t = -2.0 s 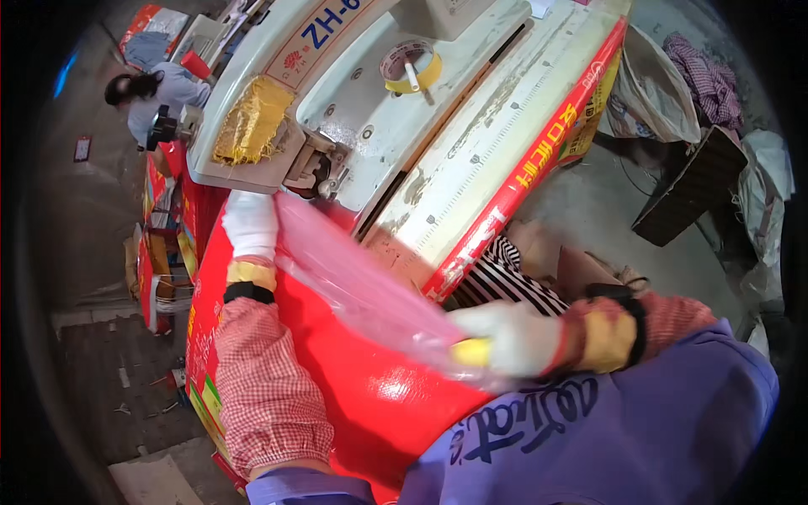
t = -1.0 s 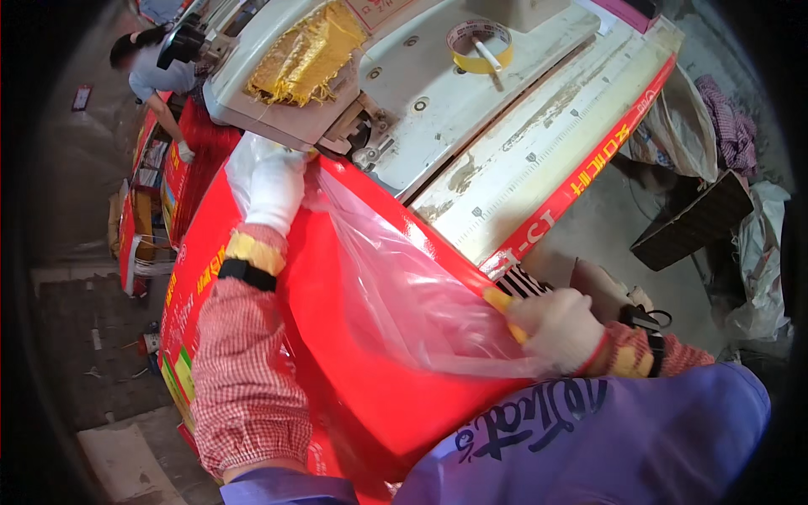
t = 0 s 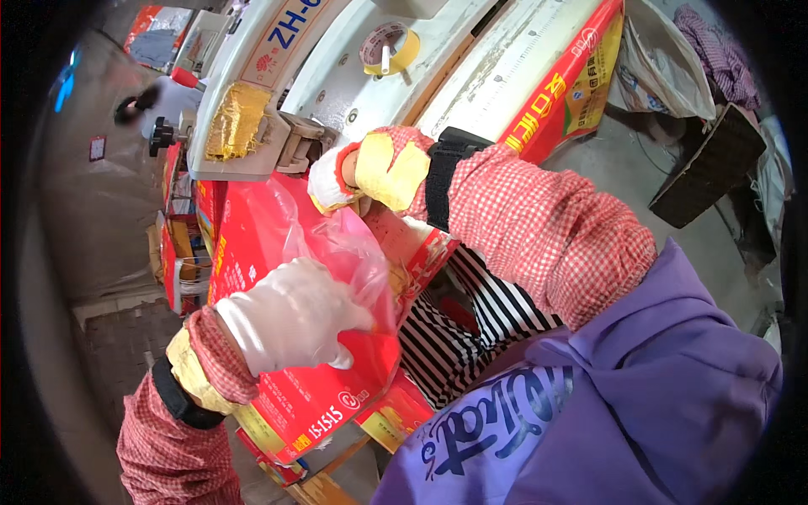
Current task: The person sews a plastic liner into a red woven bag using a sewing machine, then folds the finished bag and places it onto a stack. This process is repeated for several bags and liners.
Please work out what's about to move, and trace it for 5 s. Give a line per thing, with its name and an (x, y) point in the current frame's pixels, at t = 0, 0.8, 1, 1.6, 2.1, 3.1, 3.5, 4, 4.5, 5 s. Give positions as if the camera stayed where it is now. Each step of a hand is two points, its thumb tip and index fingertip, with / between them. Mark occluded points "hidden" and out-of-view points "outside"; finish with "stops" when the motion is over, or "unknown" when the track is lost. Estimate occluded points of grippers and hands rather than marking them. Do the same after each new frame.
red woven bag with plastic liner: (284, 246) (280, 274) (300, 162) (253, 271) (265, 279) (277, 317) (266, 326) (274, 320) (282, 328) (288, 309)
left hand: (346, 369)/(346, 333) (389, 401)/(367, 388) (452, 297)/(430, 277) (422, 359)/(413, 354) (331, 429)/(326, 430) (390, 427)/(374, 420) (386, 430)/(372, 431) (394, 430)/(379, 403) (390, 440)/(386, 438) (424, 451)/(420, 443)
right hand: (382, 179)/(388, 180) (384, 264)/(380, 246) (375, 135)/(381, 133) (331, 199)/(338, 201) (313, 235)/(318, 229) (360, 296)/(339, 271) (395, 304)/(396, 324) (364, 228)/(366, 219) (364, 243)/(364, 212) (371, 243)/(372, 226)

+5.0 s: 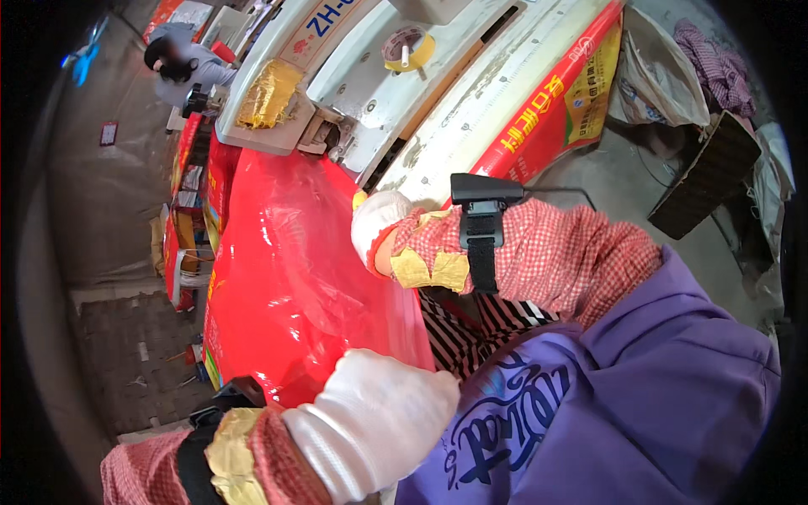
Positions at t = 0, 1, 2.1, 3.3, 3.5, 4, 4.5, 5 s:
red woven bag with plastic liner: (297, 278) (340, 303) (356, 297) (260, 217) (283, 237) (246, 204) (240, 245) (226, 309)
left hand: (420, 414)/(417, 406) (368, 264)/(368, 252) (332, 304)/(302, 275) (345, 249)/(339, 246) (402, 334)/(380, 310) (350, 226)/(347, 223) (323, 288)/(319, 292) (272, 401)/(242, 395)
right hand: (378, 231)/(380, 216) (389, 228)/(390, 213) (419, 268)/(418, 261) (388, 224)/(400, 209) (379, 221)/(396, 213) (362, 208)/(371, 212) (355, 223)/(336, 195) (261, 280)/(271, 275)

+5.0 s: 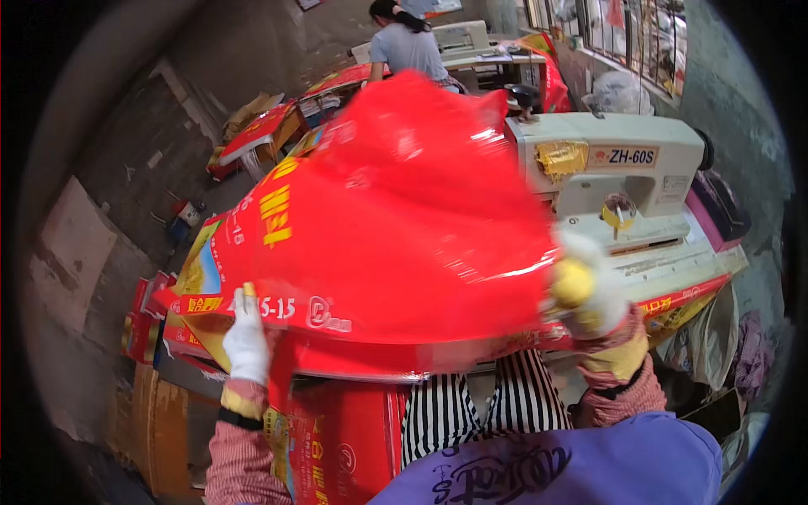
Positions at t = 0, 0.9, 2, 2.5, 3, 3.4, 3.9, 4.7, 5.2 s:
red woven bag with plastic liner: (379, 227) (320, 332) (253, 425) (341, 488) (308, 485) (315, 476) (317, 475) (333, 478) (373, 433)
left hand: (267, 325)/(248, 292) (214, 417)/(212, 403) outside/(206, 504) outside (369, 489)/(361, 483) (367, 471)/(357, 463) outside/(401, 504) outside (424, 348)/(424, 327)
right hand: (538, 259)/(528, 261) (435, 466)/(429, 460) (317, 278)/(317, 279) (331, 415)/(348, 425) (308, 455)/(316, 457) (312, 444)/(325, 445) (359, 384)/(367, 388) (409, 426)/(404, 432) (456, 345)/(446, 340)

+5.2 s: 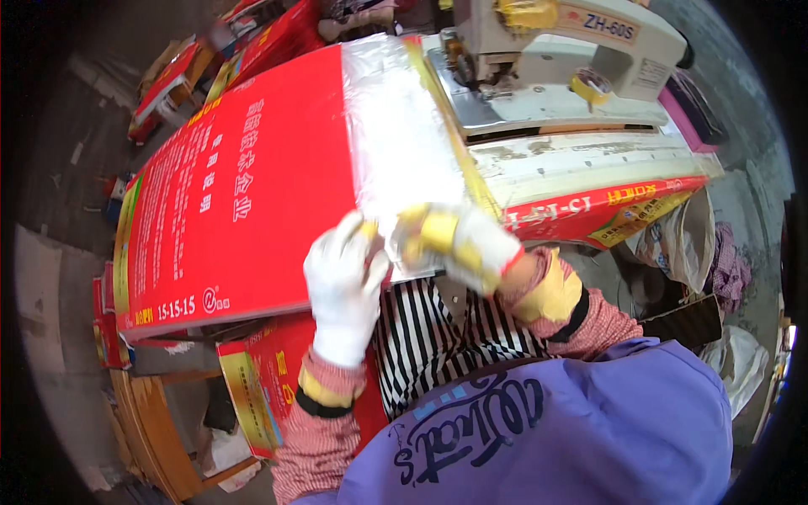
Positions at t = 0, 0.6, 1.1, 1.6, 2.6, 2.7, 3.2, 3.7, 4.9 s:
red woven bag with plastic liner: (252, 202) (241, 189) (225, 185) (238, 214) (252, 318) (255, 327) (241, 260) (258, 248) (267, 281)
left hand: (374, 254)/(369, 226) (364, 255)/(363, 253) (268, 187)/(270, 197) (208, 261)/(201, 268) (353, 80)/(362, 66) (363, 108)/(362, 108) (316, 32)/(310, 35) outside outside
right hand: (414, 242)/(400, 239) (378, 181)/(377, 186) (363, 182)/(383, 181) (300, 274)/(296, 274) (277, 185)/(285, 164) (273, 218)/(276, 188) (295, 263)/(270, 238) (425, 278)/(419, 272) (449, 216)/(436, 177)

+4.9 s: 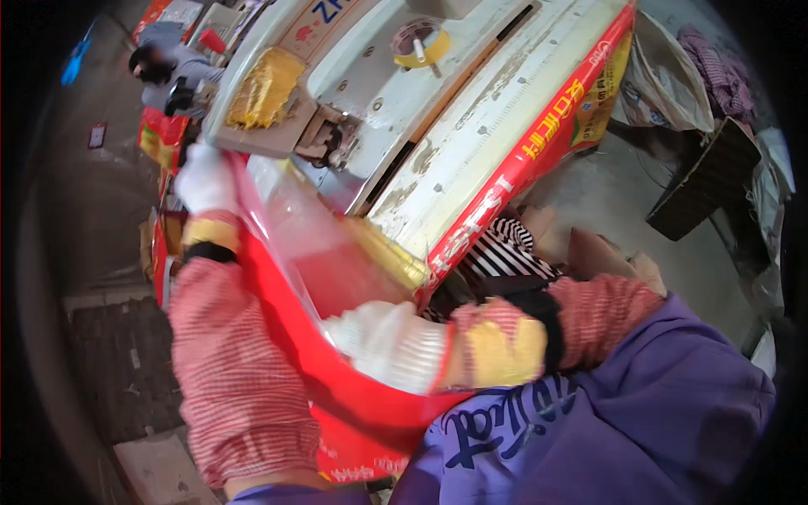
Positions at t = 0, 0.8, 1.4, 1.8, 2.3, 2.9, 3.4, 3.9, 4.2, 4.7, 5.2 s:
red woven bag with plastic liner: (335, 372) (371, 318) (326, 290) (365, 340) (298, 289) (285, 273) (263, 269) (244, 197) (256, 292) (290, 300) (236, 233)
left hand: (212, 151)/(208, 151) (312, 193)/(315, 183) (225, 143)/(220, 143) (426, 287)/(425, 205) (324, 450)/(260, 432) (389, 413)/(371, 406) (159, 260)/(142, 237) (422, 331)/(387, 312) (436, 443)/(426, 443) (293, 254)/(290, 235) (409, 286)/(400, 294)
right hand: (363, 334)/(334, 313) (520, 308)/(524, 302) (357, 202)/(363, 199) (356, 203)/(358, 194) (365, 213)/(363, 207) (395, 244)/(390, 228) (351, 268)/(338, 270) (393, 195)/(389, 201) (366, 191)/(366, 203) (344, 202)/(353, 204) (356, 206)/(365, 201)

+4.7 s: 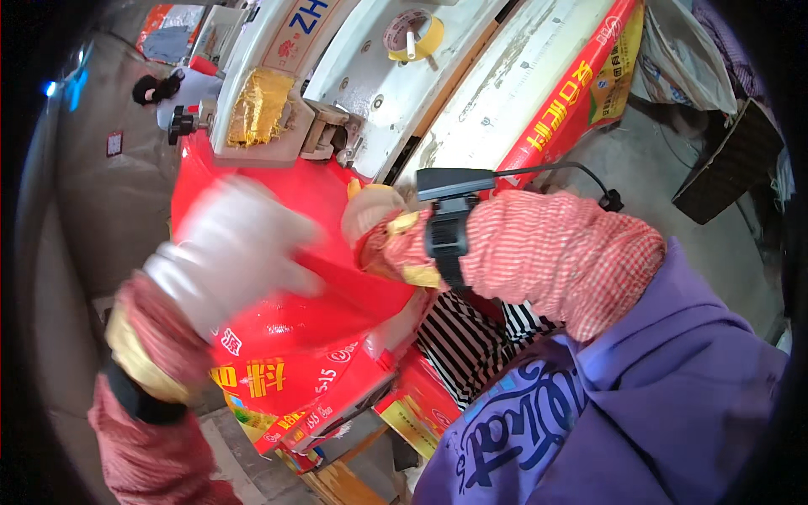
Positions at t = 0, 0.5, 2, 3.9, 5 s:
red woven bag with plastic liner: (309, 297) (248, 247) (329, 414) (436, 409) (436, 409)
red woven bag with plastic liner: (322, 404) (322, 404) (322, 404) (322, 404) (249, 405)
left hand: (293, 271)/(290, 253) (411, 286)/(403, 294) (358, 470)/(363, 458) (374, 420)/(362, 420) (334, 329)/(330, 322)
right hand: (356, 197)/(365, 199) (364, 205)/(374, 198) (478, 459)/(476, 451) (415, 409)/(420, 408) (321, 316)/(332, 305)

